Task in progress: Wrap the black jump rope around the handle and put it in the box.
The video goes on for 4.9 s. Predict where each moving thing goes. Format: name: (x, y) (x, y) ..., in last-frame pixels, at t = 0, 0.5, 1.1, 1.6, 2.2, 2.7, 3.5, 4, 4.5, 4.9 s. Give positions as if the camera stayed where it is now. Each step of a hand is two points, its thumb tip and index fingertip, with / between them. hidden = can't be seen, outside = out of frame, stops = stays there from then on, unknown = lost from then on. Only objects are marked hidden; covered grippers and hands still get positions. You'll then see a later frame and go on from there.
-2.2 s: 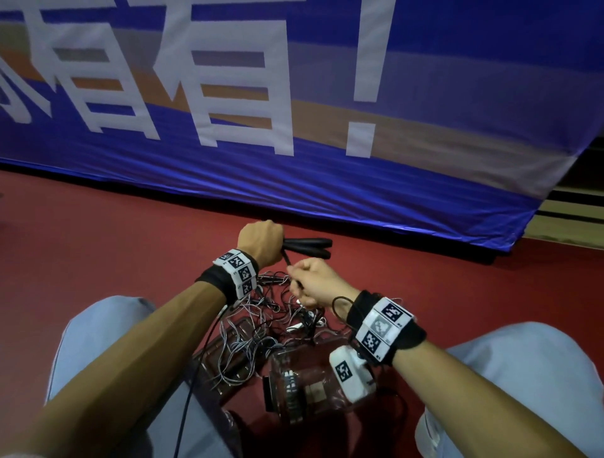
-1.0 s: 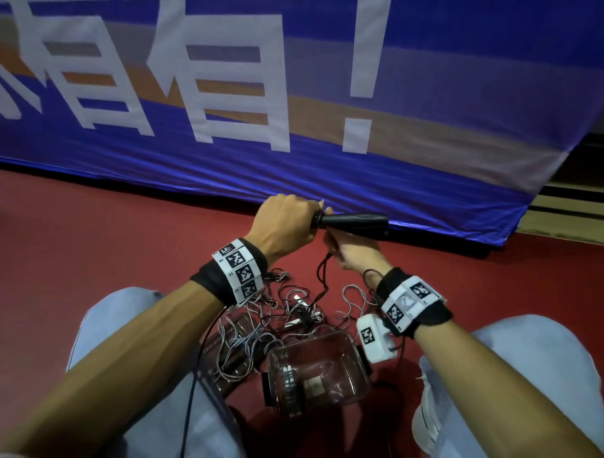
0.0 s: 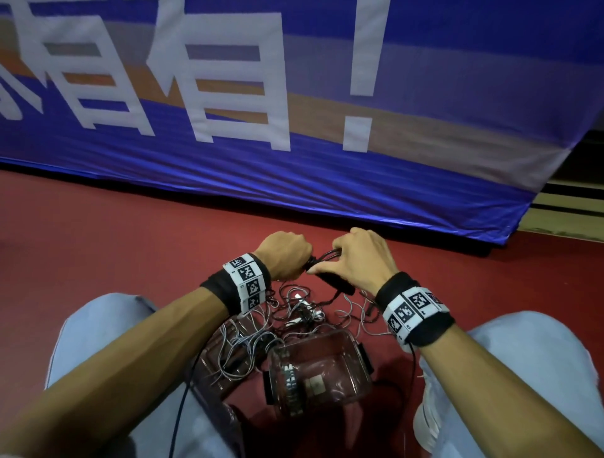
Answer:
black jump rope: (315, 263) (320, 274) (313, 253) (308, 226) (312, 246) (315, 252) (326, 271) (324, 270) (310, 225) (310, 241)
left hand: (306, 260)/(294, 257) (312, 248)/(300, 249) (319, 234)/(306, 242) (313, 237)/(296, 237) (303, 253)/(295, 246) (305, 251)/(298, 244) (333, 252)/(317, 253) (336, 237)/(318, 246) (314, 234)/(300, 243) (307, 251)/(296, 249)
right hand: (307, 271)/(347, 265) (300, 262)/(319, 274) (316, 232)/(315, 275) (322, 231)/(313, 245) (315, 260)/(319, 267) (309, 266)/(332, 258) (317, 279)/(341, 284) (322, 272)/(333, 291) (324, 228)/(315, 244) (316, 260)/(312, 262)

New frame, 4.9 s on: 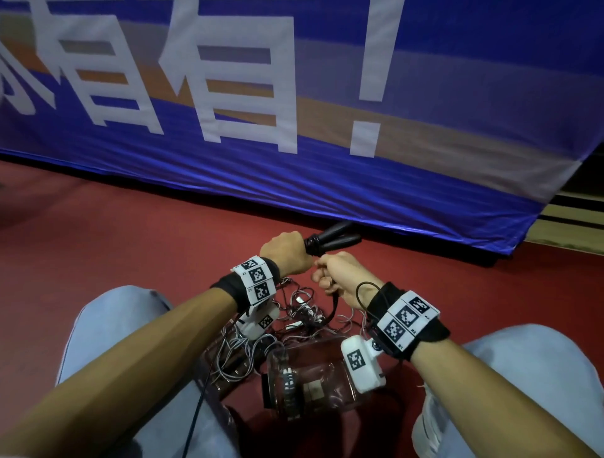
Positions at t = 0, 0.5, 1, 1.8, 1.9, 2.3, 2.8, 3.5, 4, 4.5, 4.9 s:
black jump rope: (314, 245) (316, 265) (310, 274) (316, 279) (317, 280) (317, 264) (310, 233) (312, 248) (318, 274) stops
left hand: (310, 254)/(300, 251) (302, 272)/(298, 269) (298, 270)/(292, 264) (319, 260)/(307, 262) (323, 261)/(311, 262) (330, 241)/(311, 248) (319, 207)/(302, 230) (298, 254)/(290, 250) (300, 268)/(296, 264) (308, 248)/(298, 251) (327, 245)/(310, 247)
right hand: (320, 264)/(315, 266) (320, 276)/(327, 274) (305, 285)/(324, 263) (309, 294)/(334, 291) (312, 295)/(340, 293) (317, 269)/(322, 290) (327, 233)/(304, 247) (322, 270)/(314, 273) (318, 286)/(340, 270) (305, 288)/(330, 280) (319, 286)/(320, 291)

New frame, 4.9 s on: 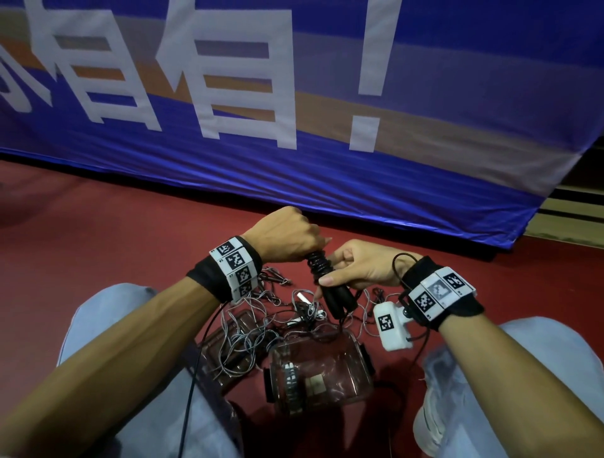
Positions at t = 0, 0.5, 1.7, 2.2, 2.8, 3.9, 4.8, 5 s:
black jump rope: (320, 264) (320, 247) (308, 230) (310, 239) (309, 259) (312, 249) (311, 215) (315, 224)
left hand: (329, 239)/(311, 241) (328, 216)/(307, 231) (296, 238)/(288, 236) (294, 248)/(288, 242) (294, 246)/(287, 244) (323, 219)/(300, 233) (309, 227)/(295, 234) (310, 234)/(296, 236)
right hand: (321, 280)/(322, 285) (332, 244)/(317, 271) (326, 241)/(318, 255) (326, 240)/(327, 265) (312, 278)/(317, 254) (320, 249)/(300, 280) (328, 218)/(315, 234) (330, 229)/(317, 242)

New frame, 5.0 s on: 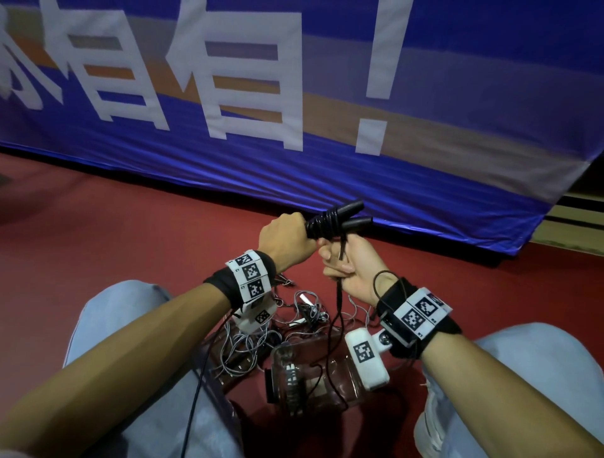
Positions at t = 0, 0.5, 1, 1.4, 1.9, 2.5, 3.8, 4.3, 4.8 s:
black jump rope: (321, 226) (318, 256) (315, 272) (317, 269) (315, 254) (317, 222) (319, 278) (322, 287) (344, 276)
left hand: (315, 236)/(301, 238) (300, 262)/(295, 260) (299, 256)/(293, 254) (308, 246)/(297, 246) (322, 222)/(301, 232) (306, 223)/(295, 233) (293, 275)/(288, 276) (318, 275)/(306, 271) (322, 261)/(321, 258)
right hand: (335, 232)/(323, 244) (332, 266)/(337, 283) (315, 300)/(344, 279) (311, 295)/(347, 282) (313, 264)/(303, 286) (354, 200)/(321, 247) (331, 290)/(344, 298) (319, 316)/(334, 279) (332, 259)/(333, 240)

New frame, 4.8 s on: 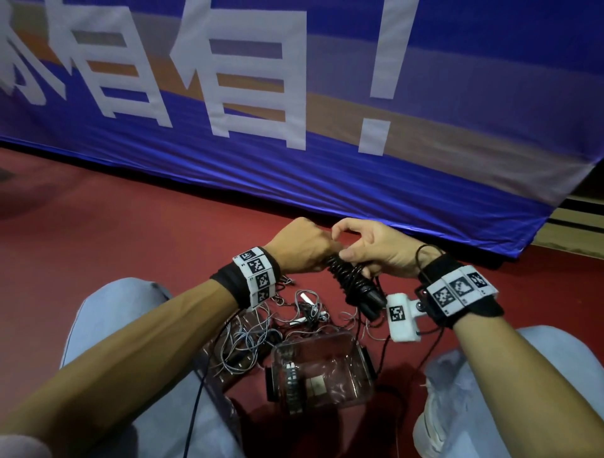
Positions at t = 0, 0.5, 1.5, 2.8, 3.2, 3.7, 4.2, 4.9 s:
black jump rope: (346, 275) (363, 235) (329, 284) (354, 252) (337, 222) (320, 222) (319, 261) (365, 298)
left hand: (325, 260)/(324, 257) (348, 240)/(335, 251) (318, 287)/(309, 281) (336, 246)/(325, 251) (320, 224)/(308, 236) (306, 233)/(298, 240) (307, 264)/(299, 263) (337, 290)/(331, 288)
right hand: (335, 258)/(336, 239) (374, 199)/(361, 199) (321, 280)/(345, 270) (341, 219)/(348, 248) (334, 233)/(334, 246) (321, 241)/(311, 267) (334, 245)/(323, 252) (335, 235)/(336, 250)

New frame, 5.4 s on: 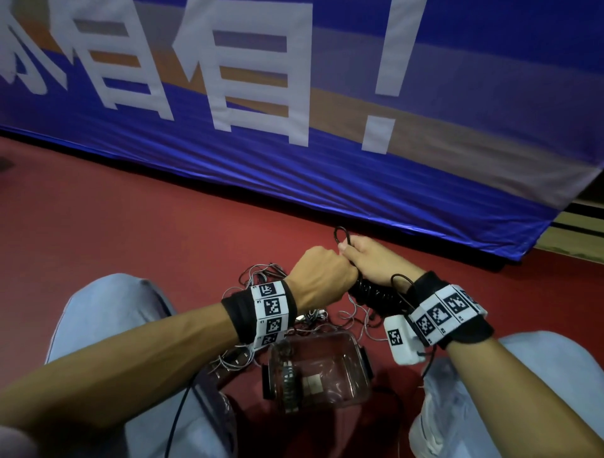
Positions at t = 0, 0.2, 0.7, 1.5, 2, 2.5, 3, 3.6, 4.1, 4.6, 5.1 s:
black jump rope: (370, 293) (367, 291) (362, 289) (365, 250) (368, 255) (366, 252) (364, 253) (370, 240) (340, 202) (358, 215) (368, 220)
left hand: (317, 287)/(320, 287) (325, 282)/(323, 280) (344, 279)/(335, 267) (353, 241)/(359, 241) (357, 242)/(360, 245) (357, 245)/(366, 240) (351, 244)/(361, 235) (354, 228)/(361, 225) (320, 193)/(320, 193) (341, 203)/(346, 199) (351, 205)/(356, 202)
right hand: (337, 244)/(340, 259) (338, 243)/(339, 258) (342, 240)/(344, 258) (384, 202)/(376, 213) (389, 206)/(375, 219) (378, 199)/(373, 220) (362, 203)/(351, 205) (398, 198)/(386, 202) (382, 192)/(367, 192) (398, 193)/(383, 193) (388, 187)/(383, 188)

